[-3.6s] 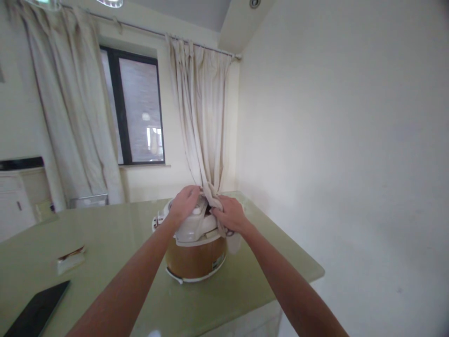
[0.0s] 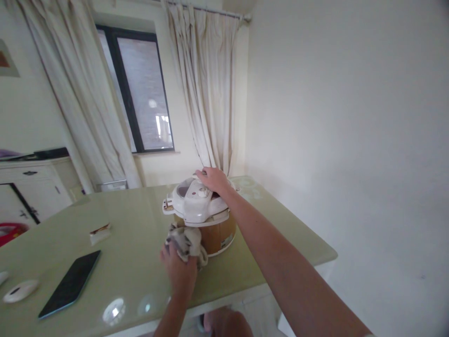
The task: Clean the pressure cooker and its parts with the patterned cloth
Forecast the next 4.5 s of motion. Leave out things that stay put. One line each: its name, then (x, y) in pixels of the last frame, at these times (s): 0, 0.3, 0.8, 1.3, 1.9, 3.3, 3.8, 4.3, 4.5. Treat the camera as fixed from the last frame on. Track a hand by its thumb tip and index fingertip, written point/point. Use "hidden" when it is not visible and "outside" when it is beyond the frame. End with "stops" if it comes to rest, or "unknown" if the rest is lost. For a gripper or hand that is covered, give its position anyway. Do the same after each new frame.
patterned cloth: hidden (227, 239) (179, 251) (184, 184) (183, 178) (180, 179) (180, 178) (179, 179) (183, 178)
right hand: (196, 171)/(201, 176) (196, 171)/(201, 177) (195, 171)/(201, 176) (205, 167)/(202, 172) (202, 165)/(202, 176) (200, 164)/(202, 177) (198, 166)/(201, 179) (194, 172)/(199, 176) (196, 170)/(198, 175)

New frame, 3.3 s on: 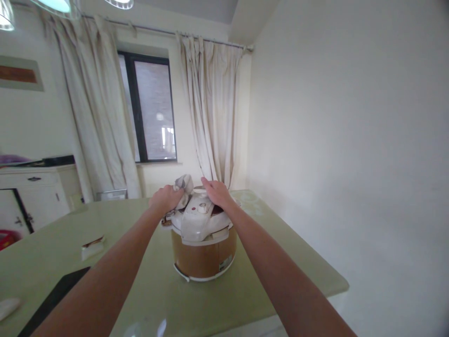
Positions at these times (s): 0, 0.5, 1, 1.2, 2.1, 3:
patterned cloth: (180, 191) (180, 190) (179, 191) (184, 191) hidden (188, 198)
right hand: (201, 177)/(203, 191) (200, 179)/(202, 192) (195, 185)/(199, 189) (197, 183)/(198, 188) (197, 183)/(196, 189) (205, 171)/(199, 186)

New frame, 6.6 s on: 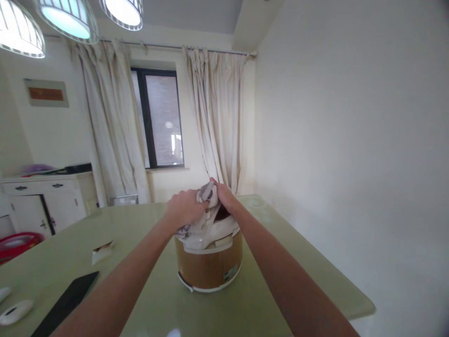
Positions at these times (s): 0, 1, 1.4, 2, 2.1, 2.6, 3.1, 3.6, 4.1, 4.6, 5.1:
patterned cloth: (203, 204) (189, 196) (174, 201) (186, 243) (220, 256) (202, 275) (196, 269) (189, 263) (229, 268) (221, 303) (244, 268)
left hand: (205, 199)/(198, 199) (192, 193)/(187, 194) (174, 196)/(175, 202) (182, 252)/(185, 238) (209, 260)/(218, 252) (195, 278)/(197, 281) unknown
right hand: (211, 176)/(205, 190) (207, 179)/(203, 190) (205, 181)/(204, 192) (203, 182)/(202, 194) (203, 182)/(202, 194) (203, 185)/(202, 194) (203, 186)/(203, 194) (202, 187)/(201, 193) (204, 188)/(202, 192) (202, 236)/(198, 218) (240, 277)/(241, 232)

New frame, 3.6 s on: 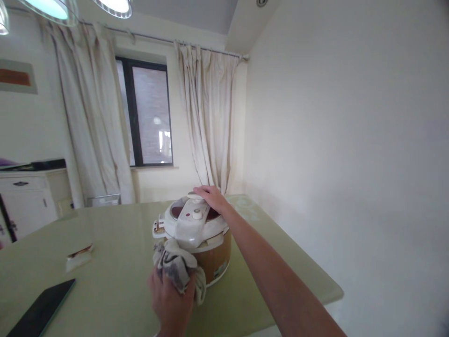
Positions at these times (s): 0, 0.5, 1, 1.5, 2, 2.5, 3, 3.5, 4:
patterned cloth: (179, 265) (219, 267) (211, 302) (234, 266) (219, 198) (220, 199) (219, 205) (221, 196) (220, 196)
left hand: (188, 271)/(175, 261) (224, 277)/(226, 276) (207, 303)/(216, 297) (228, 271)/(235, 213) (201, 198)/(203, 191) stops
right hand: (193, 188)/(192, 194) (195, 189)/(193, 193) (194, 238)/(189, 219) (230, 275)/(232, 232) (212, 194)/(213, 191) (216, 196)/(219, 188) (214, 200)/(220, 191) (215, 194)/(220, 187) (216, 192)/(222, 188)

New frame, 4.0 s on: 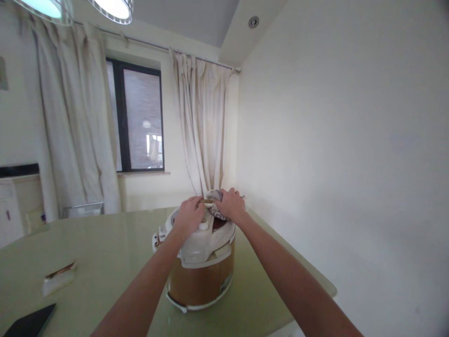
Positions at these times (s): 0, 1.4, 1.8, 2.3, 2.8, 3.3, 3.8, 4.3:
patterned cloth: (218, 203) (218, 200) (218, 216) (217, 198) (219, 223) (220, 204) (217, 198) (223, 204)
right hand: (214, 199)/(220, 195) (214, 198)/(219, 192) (213, 213)/(218, 202) (215, 194)/(220, 192) (213, 221)/(219, 209) (218, 200)/(223, 196) (217, 195)/(219, 192) (222, 201)/(225, 197)

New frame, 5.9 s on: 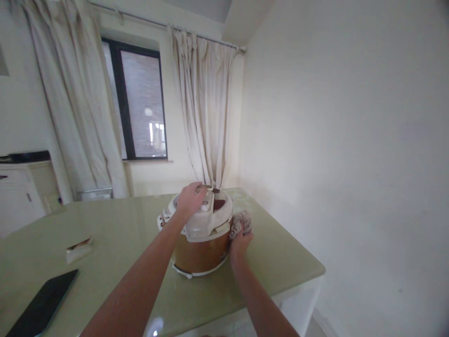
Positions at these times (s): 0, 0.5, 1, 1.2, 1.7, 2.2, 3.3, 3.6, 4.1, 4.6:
patterned cloth: (241, 225) (240, 225) (232, 241) (229, 249) (233, 242) hidden (203, 215) (175, 222) (186, 257) (214, 284)
left hand: (203, 188)/(203, 184) (204, 189)/(204, 184) (204, 188)/(203, 184) (204, 188)/(203, 183) (202, 189)/(202, 184) (203, 189)/(201, 183) (168, 221)/(162, 211) (165, 231)/(164, 219) (168, 256)/(157, 249) (206, 274)/(186, 250)

